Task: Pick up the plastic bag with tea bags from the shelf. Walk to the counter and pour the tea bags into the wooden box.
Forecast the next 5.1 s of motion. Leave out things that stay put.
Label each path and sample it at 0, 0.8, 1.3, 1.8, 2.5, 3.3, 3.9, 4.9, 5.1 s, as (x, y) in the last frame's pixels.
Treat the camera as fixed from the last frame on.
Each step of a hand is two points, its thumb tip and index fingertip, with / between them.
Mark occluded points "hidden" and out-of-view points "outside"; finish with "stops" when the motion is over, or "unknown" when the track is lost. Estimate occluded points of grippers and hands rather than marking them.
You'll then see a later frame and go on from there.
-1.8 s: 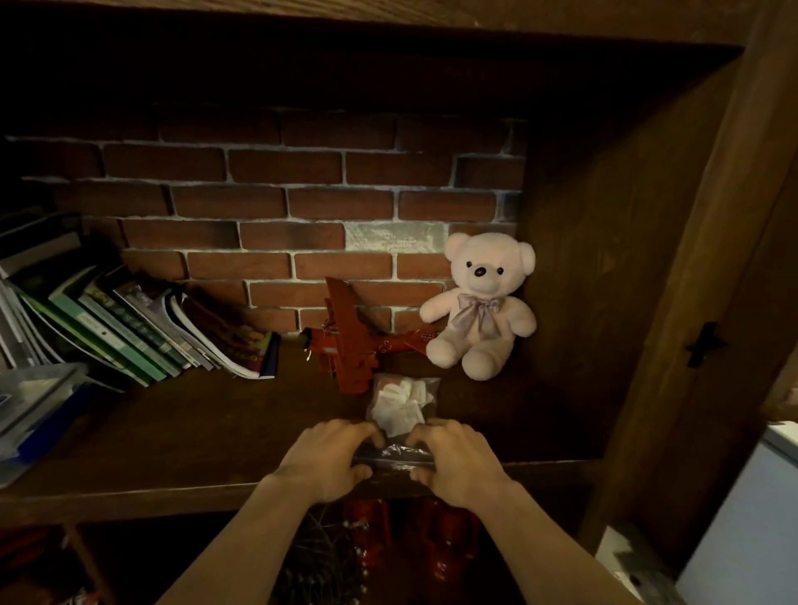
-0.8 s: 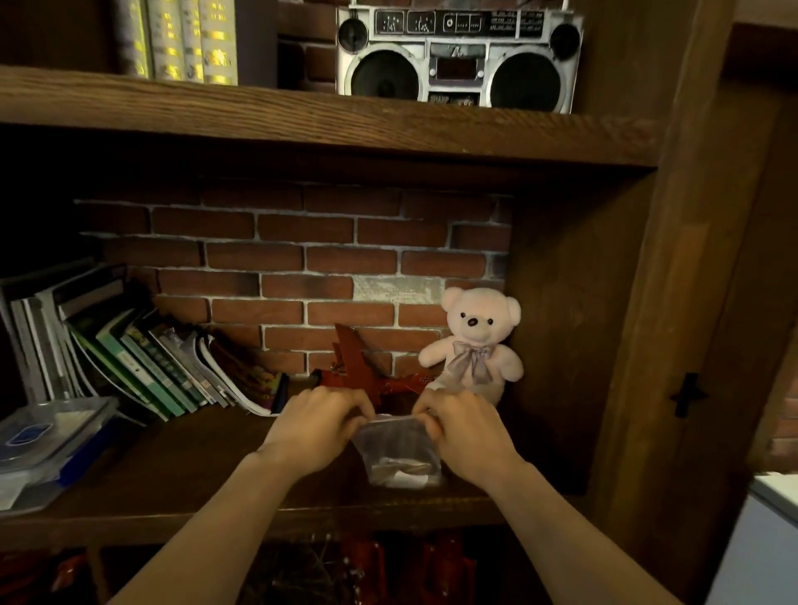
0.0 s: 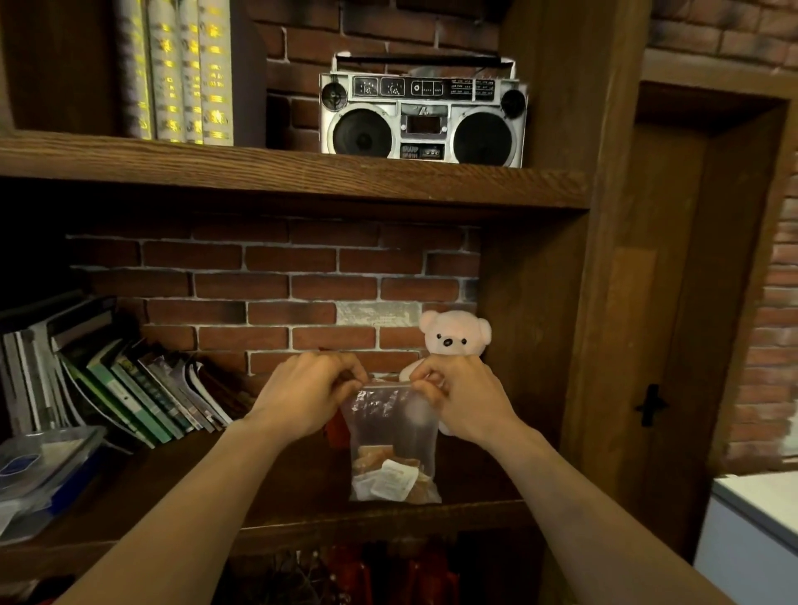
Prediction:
clear plastic zip bag: (393, 442) (501, 496) outside hidden hidden hidden hidden hidden hidden
left hand: (357, 382)/(365, 379) (470, 423)/(475, 419) outside unknown
right hand: (417, 380)/(411, 380) (540, 436)/(527, 434) outside unknown

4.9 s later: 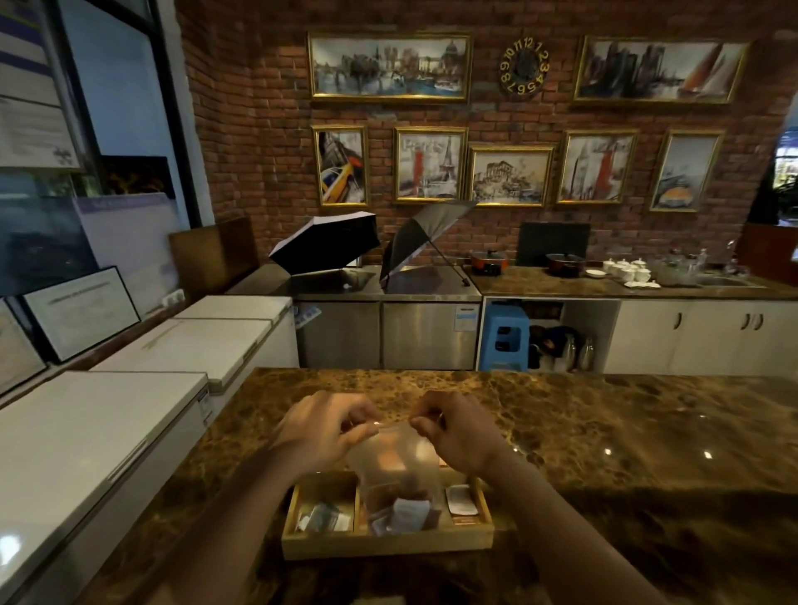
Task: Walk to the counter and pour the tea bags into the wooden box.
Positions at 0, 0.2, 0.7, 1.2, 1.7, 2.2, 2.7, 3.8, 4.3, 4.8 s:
clear plastic zip bag: (397, 474) (402, 459) (403, 450) (402, 446) (403, 427) (400, 412) (405, 388) (404, 458) (415, 426) (451, 463)
left hand: (378, 425)/(380, 416) (388, 420)/(393, 417) (396, 411)/(408, 412) (410, 418)/(412, 410) (371, 389)/(369, 395) (382, 366)/(384, 371) (361, 375)/(372, 374) (396, 428)/(396, 403) (396, 397)/(394, 377) (435, 427)/(439, 416)
right hand: (413, 418)/(408, 420) (416, 407)/(411, 408) (417, 405)/(412, 409) (414, 405)/(405, 409) (441, 400)/(431, 411) (436, 427)/(430, 436) (443, 421)/(436, 422) (427, 441)/(423, 421) (440, 404)/(433, 382) (481, 439)/(470, 421)

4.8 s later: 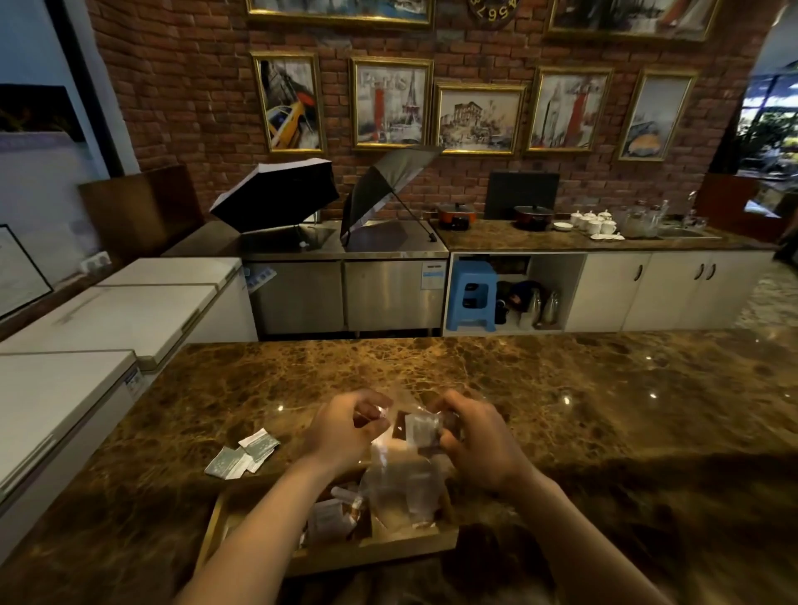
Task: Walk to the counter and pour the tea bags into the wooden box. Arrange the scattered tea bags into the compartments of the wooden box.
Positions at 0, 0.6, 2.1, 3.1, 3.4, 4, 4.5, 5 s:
clear plastic zip bag: (405, 464) (404, 468) (475, 429) (544, 502) (544, 512) (567, 497) stops
left hand: (386, 420)/(390, 406) (385, 416)/(388, 411) (457, 413)/(433, 380) (551, 540)/(545, 483) (549, 560)/(545, 499) (391, 447)/(395, 423) (333, 528)/(344, 472) (337, 517)/(344, 484)
right hand: (441, 432)/(428, 411) (442, 431)/(426, 416) (554, 417)/(569, 407) (633, 528)/(621, 500) (626, 530)/(619, 487) (467, 460)/(459, 452) (395, 494)/(387, 460) (412, 474)/(412, 454)

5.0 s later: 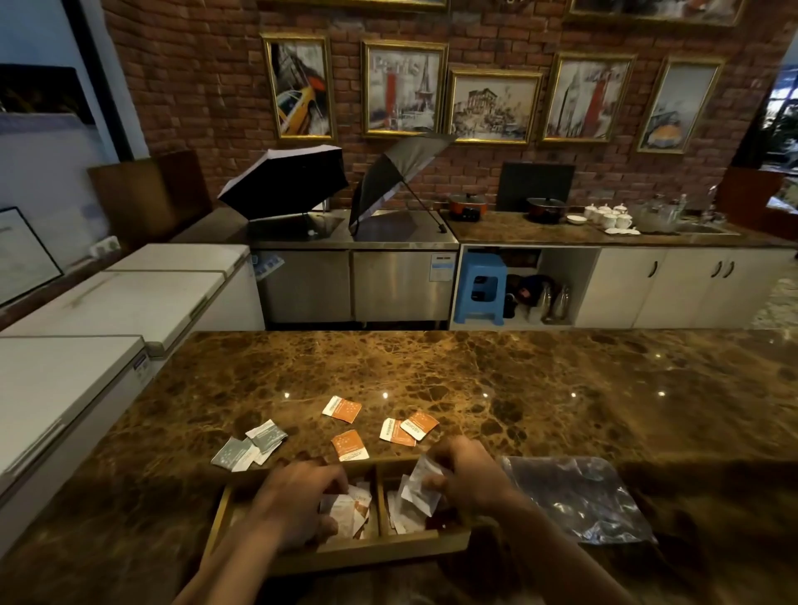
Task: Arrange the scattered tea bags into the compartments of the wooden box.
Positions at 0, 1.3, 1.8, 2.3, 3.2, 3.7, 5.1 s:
orange and white tea bag: (349, 445) (349, 445) (349, 445) (349, 445) (349, 445) (353, 452) (338, 513)
orange and white tea bag: (419, 424) (419, 424) (419, 424) (419, 424) (418, 423) (417, 436) (413, 496)
white tea bag: (424, 485) (400, 512) (398, 511) (398, 501) hidden hidden hidden
left hand: (345, 513)/(353, 480) (339, 491)/(339, 489) (332, 489)/(329, 485) (354, 487)/(359, 470) (354, 429)/(355, 412) (352, 445)/(350, 432) (345, 409)/(340, 391)
right hand: (423, 472)/(423, 451) (405, 503)/(394, 470) (398, 498)/(400, 473) (399, 515)/(403, 502) (428, 422)/(421, 412) (418, 423)/(408, 418) (400, 418)/(400, 404)

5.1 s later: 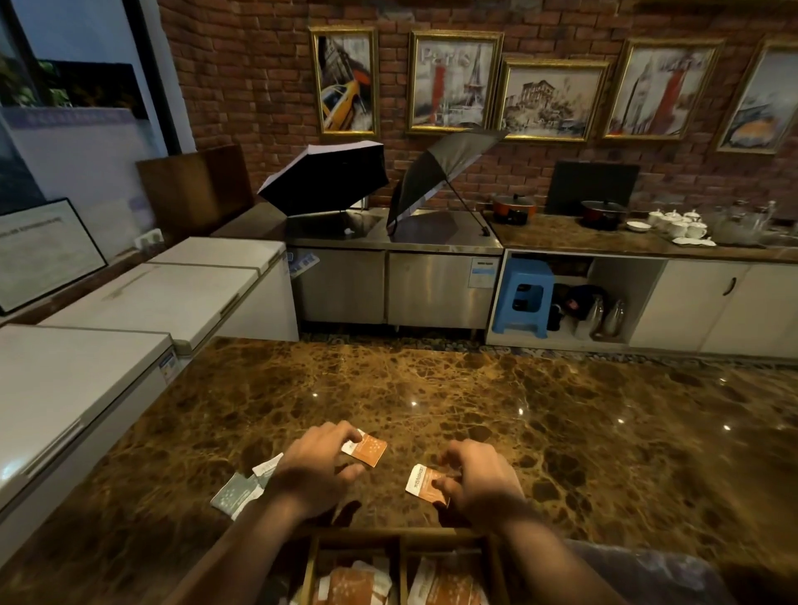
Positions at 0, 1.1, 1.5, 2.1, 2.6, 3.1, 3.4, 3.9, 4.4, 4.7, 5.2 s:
orange and white tea bag: (365, 448) (351, 465) (364, 486) (371, 584) hidden hidden hidden hidden hidden hidden hidden
orange and white tea bag: (428, 484) (434, 480) (438, 503) outside hidden hidden hidden hidden hidden hidden hidden
green and white tea bag: (236, 495) (236, 495) (236, 495) (236, 495) (236, 495) (236, 495) (239, 497) (226, 510) (219, 487) (258, 586) outside
green and white tea bag: (268, 468) (268, 468) (268, 468) (268, 468) (268, 468) (268, 468) (272, 474) (273, 485) (294, 480) (314, 511) outside
left hand: (366, 461)/(362, 436) (349, 466)/(348, 453) (353, 491)/(358, 472) (373, 593)/(382, 566) outside/(382, 584) (230, 493)/(232, 464) (221, 499)/(229, 456) (208, 516)/(208, 505) (188, 497)/(186, 486) (219, 583)/(225, 560) (213, 513)/(218, 482)
right hand: (434, 475)/(434, 455) (443, 466)/(432, 453) (459, 490)/(445, 472) (455, 579)/(447, 542) (416, 602)/(422, 603) (329, 505)/(327, 474) (275, 487)/(273, 462) (273, 479)/(270, 476) (303, 462)/(285, 458) (318, 495)/(305, 475) (297, 521)/(283, 504)

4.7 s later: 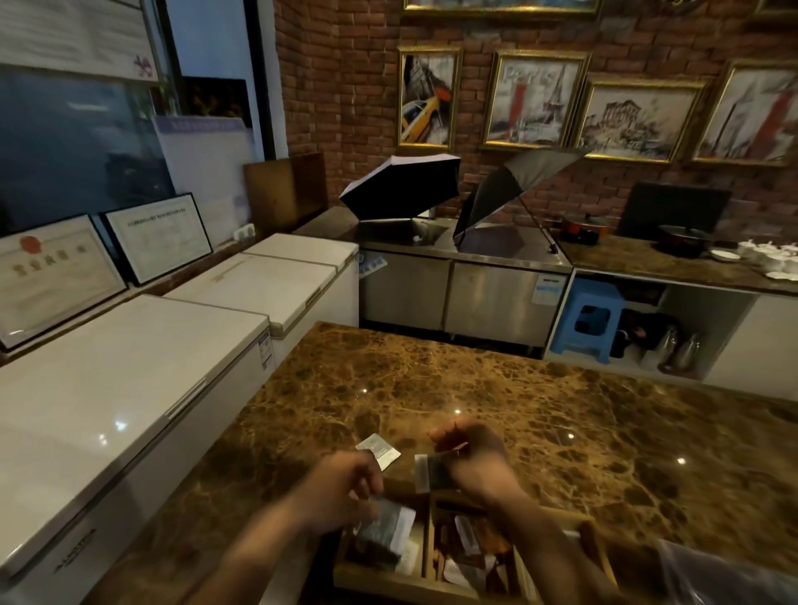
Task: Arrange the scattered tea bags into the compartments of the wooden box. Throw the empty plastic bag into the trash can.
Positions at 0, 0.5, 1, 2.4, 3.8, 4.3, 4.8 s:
clear plastic zip bag: (729, 578) (729, 578) (729, 578) (729, 578) (684, 598) (693, 592) (717, 442)
green and white tea bag: (388, 524) (375, 539) (375, 539) hidden hidden hidden hidden
green and white tea bag: (431, 473) (406, 548) (406, 548) hidden hidden hidden hidden
green and white tea bag: (378, 450) (378, 450) (381, 457) (407, 541) hidden hidden hidden
left hand: (369, 510)/(375, 492) (358, 457)/(361, 433) (375, 457)/(395, 424) (414, 531)/(409, 523) outside/(740, 594) outside/(768, 585) (781, 511)/outside
right hand: (444, 457)/(434, 437) (428, 473)/(415, 459) (447, 455)/(462, 416) (470, 457)/(480, 424) outside outside outside

